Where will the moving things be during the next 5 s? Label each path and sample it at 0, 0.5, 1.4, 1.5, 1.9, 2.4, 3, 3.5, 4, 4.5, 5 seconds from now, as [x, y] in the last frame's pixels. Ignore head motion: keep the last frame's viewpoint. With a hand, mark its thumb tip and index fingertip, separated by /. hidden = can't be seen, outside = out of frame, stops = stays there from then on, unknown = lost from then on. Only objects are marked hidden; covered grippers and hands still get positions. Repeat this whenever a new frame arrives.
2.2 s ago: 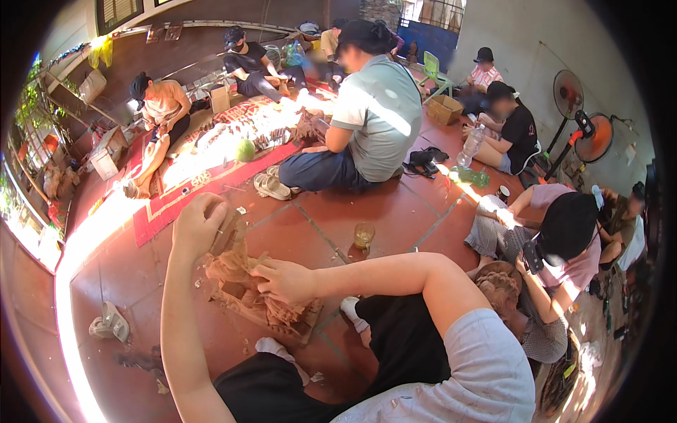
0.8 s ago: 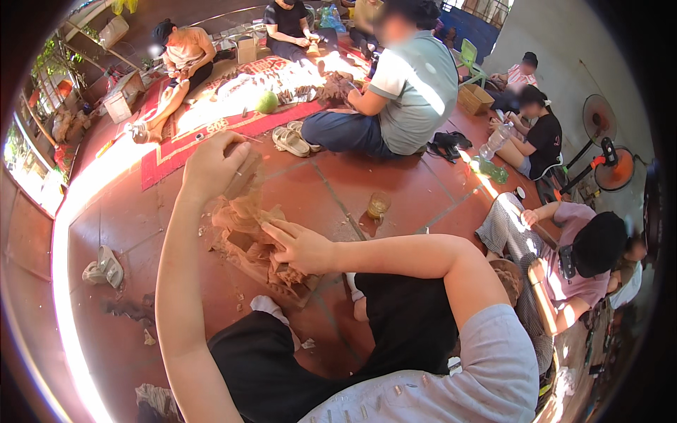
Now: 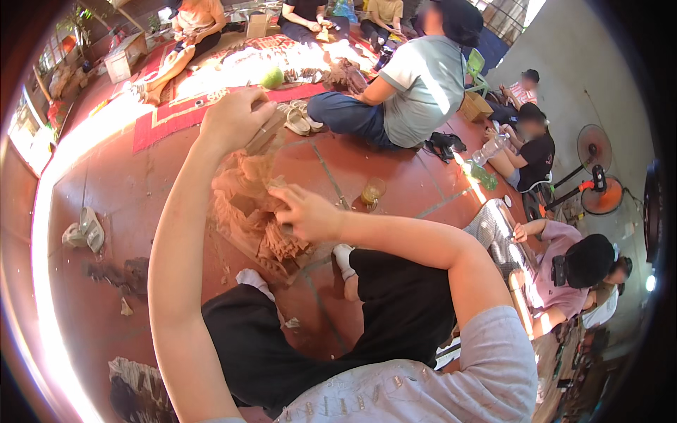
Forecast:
dark flat metal carving knife: hidden [330, 217] hidden hidden hidden hidden hidden [247, 232] hidden hidden hidden
left hand: [272, 104]/[266, 104] [276, 94]/[263, 89] [277, 100]/[262, 100] [278, 103]/[262, 102] [272, 103]/[269, 99] [262, 102]/[252, 105] [258, 97]/[246, 102] stops
right hand: [286, 221]/[285, 217] [311, 219]/[313, 214] [288, 223]/[286, 218] [288, 221]/[286, 215] [274, 228]/[280, 218] [257, 221]/[262, 194] [249, 219]/[253, 203] [258, 229]/[260, 208] [250, 216]/[255, 199] [252, 218]/[262, 197] [250, 221]/[254, 195]

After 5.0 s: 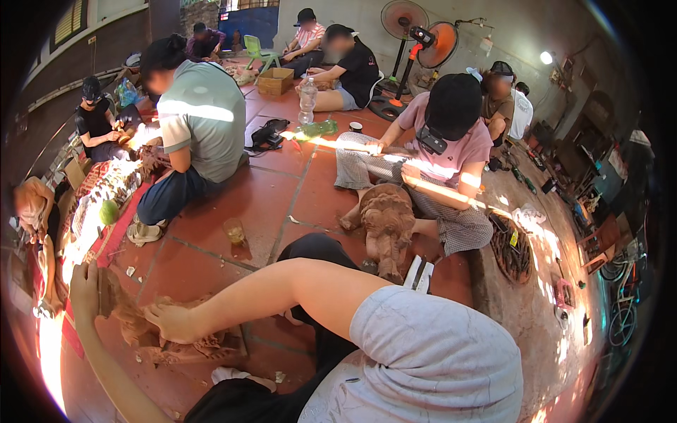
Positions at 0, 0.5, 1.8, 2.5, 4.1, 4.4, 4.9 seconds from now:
right hand: [168, 342]/[154, 322] [175, 345]/[170, 336] [186, 333]/[184, 331] [178, 335]/[172, 328] [173, 336]/[154, 324] [170, 333]/[162, 337] [175, 334]/[168, 335]

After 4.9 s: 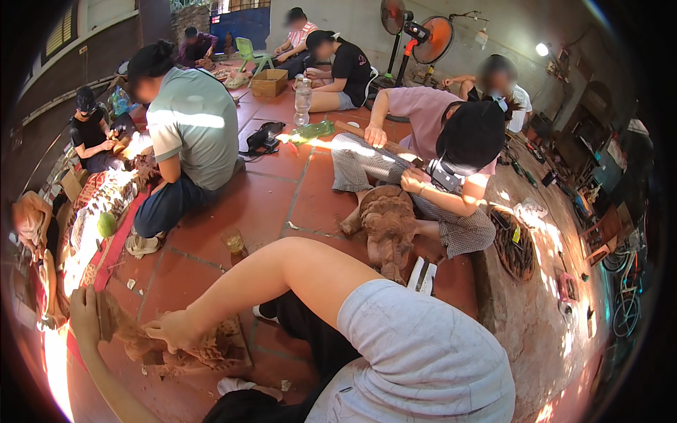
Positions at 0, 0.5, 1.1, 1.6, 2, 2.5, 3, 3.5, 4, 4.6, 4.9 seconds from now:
dark flat metal carving knife: hidden hidden [191, 330] [182, 320] [176, 310] [192, 333] [194, 340] [196, 347] [189, 337] [180, 324] [183, 329]
left hand: [88, 288]/[88, 295] [92, 284]/[93, 293] [93, 280]/[96, 286] [92, 272]/[95, 276] [90, 274]/[93, 280] [91, 273]/[93, 276] [92, 274]/[94, 277] [96, 272]/[98, 283] [95, 274]/[98, 285] [91, 274]/[93, 271] [99, 287]/[97, 275]
right hand: [178, 351]/[171, 352] [179, 347]/[171, 346] [187, 334]/[182, 332] [186, 331]/[181, 330] [185, 329]/[179, 327] [187, 334]/[181, 333] [187, 335]/[180, 333] [187, 339]/[180, 336] [186, 340]/[179, 336] [183, 336]/[178, 332] [181, 338]/[176, 333]

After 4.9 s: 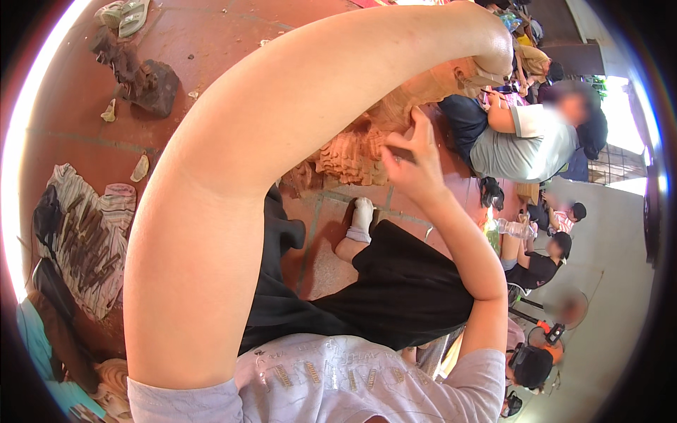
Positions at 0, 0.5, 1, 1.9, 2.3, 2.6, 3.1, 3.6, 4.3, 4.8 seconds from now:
dark flat metal carving knife: [401, 154] [448, 144] [497, 107] [538, 145] hidden hidden hidden hidden hidden hidden
left hand: [483, 63]/[479, 53] [494, 63]/[475, 51] [517, 53]/[517, 43] [503, 32]/[497, 31] [459, 40]/[444, 29] [463, 39]/[445, 28] [464, 41]/[446, 29] [467, 43]/[448, 29] [460, 36]/[441, 26] [452, 32]/[437, 22]
right hand: [385, 146]/[394, 142] [414, 143]/[420, 142] [484, 113]/[475, 103] [548, 128]/[531, 107] [387, 127]/[394, 124] [345, 143]/[348, 131] [348, 128]/[347, 120] [351, 131]/[346, 112] [351, 126]/[353, 96] [345, 131]/[347, 110]

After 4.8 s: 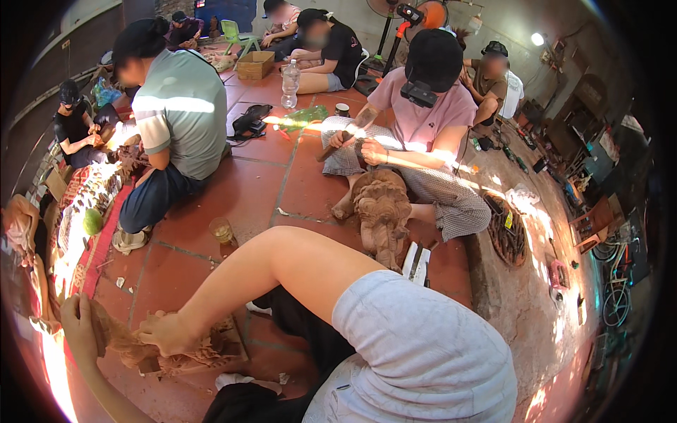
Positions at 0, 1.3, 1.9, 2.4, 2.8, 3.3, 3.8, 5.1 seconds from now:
left hand: [82, 299]/[82, 303] [86, 281]/[83, 279] [92, 280]/[93, 290] [95, 282]/[95, 291] [95, 283]/[96, 292] [95, 285]/[96, 296] [94, 286]/[95, 295] [83, 298]/[82, 310]
right hand: [178, 355]/[165, 351] [182, 337]/[177, 334] [180, 337]/[174, 336] [183, 339]/[176, 338] [183, 340]/[176, 338] [185, 341]/[176, 340] [183, 343]/[174, 342] [176, 357]/[167, 352]

